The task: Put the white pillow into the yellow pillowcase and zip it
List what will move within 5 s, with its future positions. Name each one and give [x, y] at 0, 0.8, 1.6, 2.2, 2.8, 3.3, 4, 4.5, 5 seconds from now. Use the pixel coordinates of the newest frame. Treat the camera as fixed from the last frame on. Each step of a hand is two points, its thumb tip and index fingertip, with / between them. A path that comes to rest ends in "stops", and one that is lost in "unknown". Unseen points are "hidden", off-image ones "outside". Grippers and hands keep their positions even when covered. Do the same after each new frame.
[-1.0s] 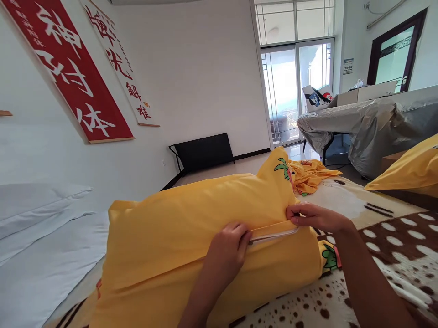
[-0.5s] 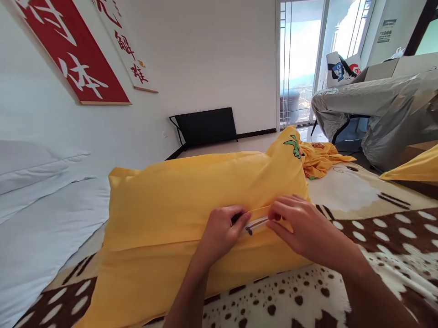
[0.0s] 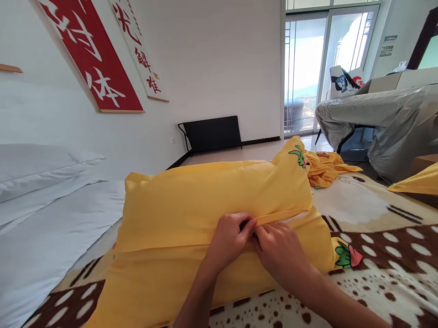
pillow in yellow bunny pillowcase: [216, 235] [214, 233] [210, 235] [212, 237] [218, 241] [225, 231] [236, 237] [236, 239] [240, 235]
left hand: [256, 220]/[253, 234] [251, 214]/[254, 225] [258, 219]/[257, 231] [261, 223]/[259, 234] [258, 223]/[258, 236] [257, 226]/[258, 235] [261, 228]/[259, 241] [262, 228]/[262, 243] [258, 237]/[259, 241]
right hand: [257, 234]/[258, 241] [292, 217]/[293, 227] [307, 211]/[309, 217] [328, 219]/[330, 229] [309, 215]/[309, 222] unknown

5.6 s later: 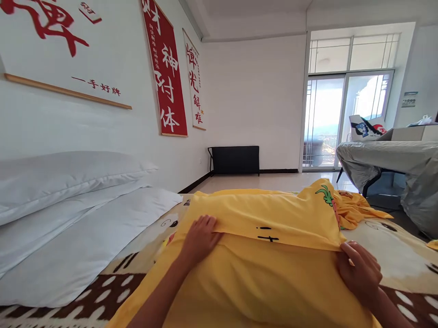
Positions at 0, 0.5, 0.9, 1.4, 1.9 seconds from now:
pillow in yellow bunny pillowcase: [257, 264] [253, 260] [252, 239] [276, 272] [273, 266]
left hand: [222, 229]/[218, 228] [186, 210]/[188, 212] [196, 185]/[186, 193] unknown
right hand: [340, 247]/[335, 247] [323, 196]/[319, 201] [335, 177]/[337, 180] [324, 228]/[327, 230] [334, 214]/[333, 212]

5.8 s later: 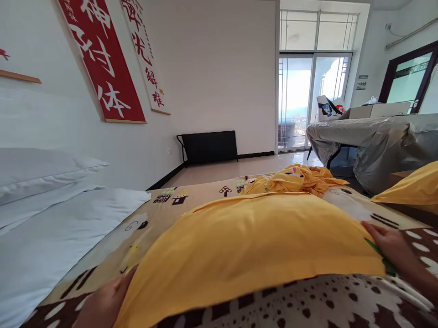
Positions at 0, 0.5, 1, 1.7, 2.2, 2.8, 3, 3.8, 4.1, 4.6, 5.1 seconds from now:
pillow in yellow bunny pillowcase: [253, 246] [266, 243] stops

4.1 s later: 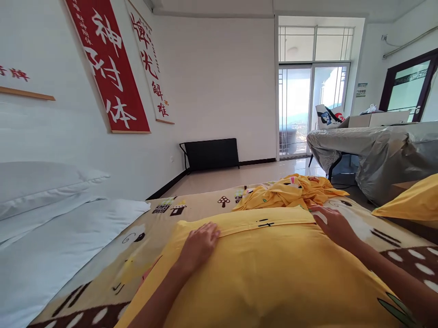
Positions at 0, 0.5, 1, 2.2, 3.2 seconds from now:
left hand: [219, 230]/[219, 224] [247, 254]/[255, 241] [202, 243]/[205, 246] [223, 251]/[224, 241] [232, 242]/[232, 237]
right hand: [311, 216]/[307, 211] [256, 248]/[251, 245] [292, 224]/[292, 232] [283, 235]/[281, 241] [274, 234]/[275, 236]

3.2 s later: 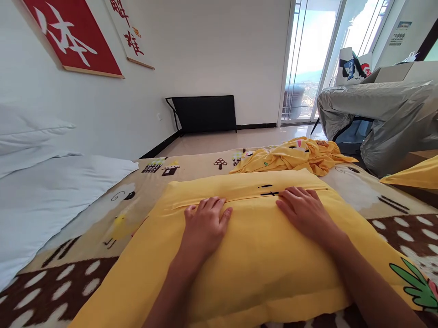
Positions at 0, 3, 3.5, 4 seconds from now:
pillow in yellow bunny pillowcase: [250, 244] hidden [249, 212] [257, 229]

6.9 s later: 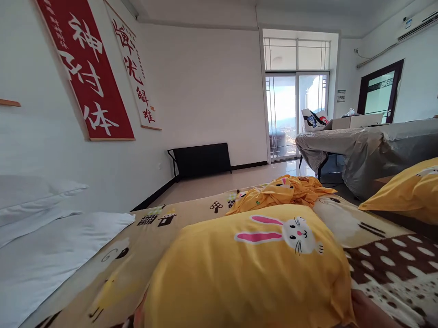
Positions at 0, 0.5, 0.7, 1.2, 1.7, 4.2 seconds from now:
pillow in yellow bunny pillowcase: [250, 269] [255, 277] stops
right hand: [353, 292]/[344, 292] [332, 222]/[329, 209] [253, 208]/[257, 201] [285, 216]/[285, 212] [289, 231]/[286, 215] [364, 278]/[345, 245]

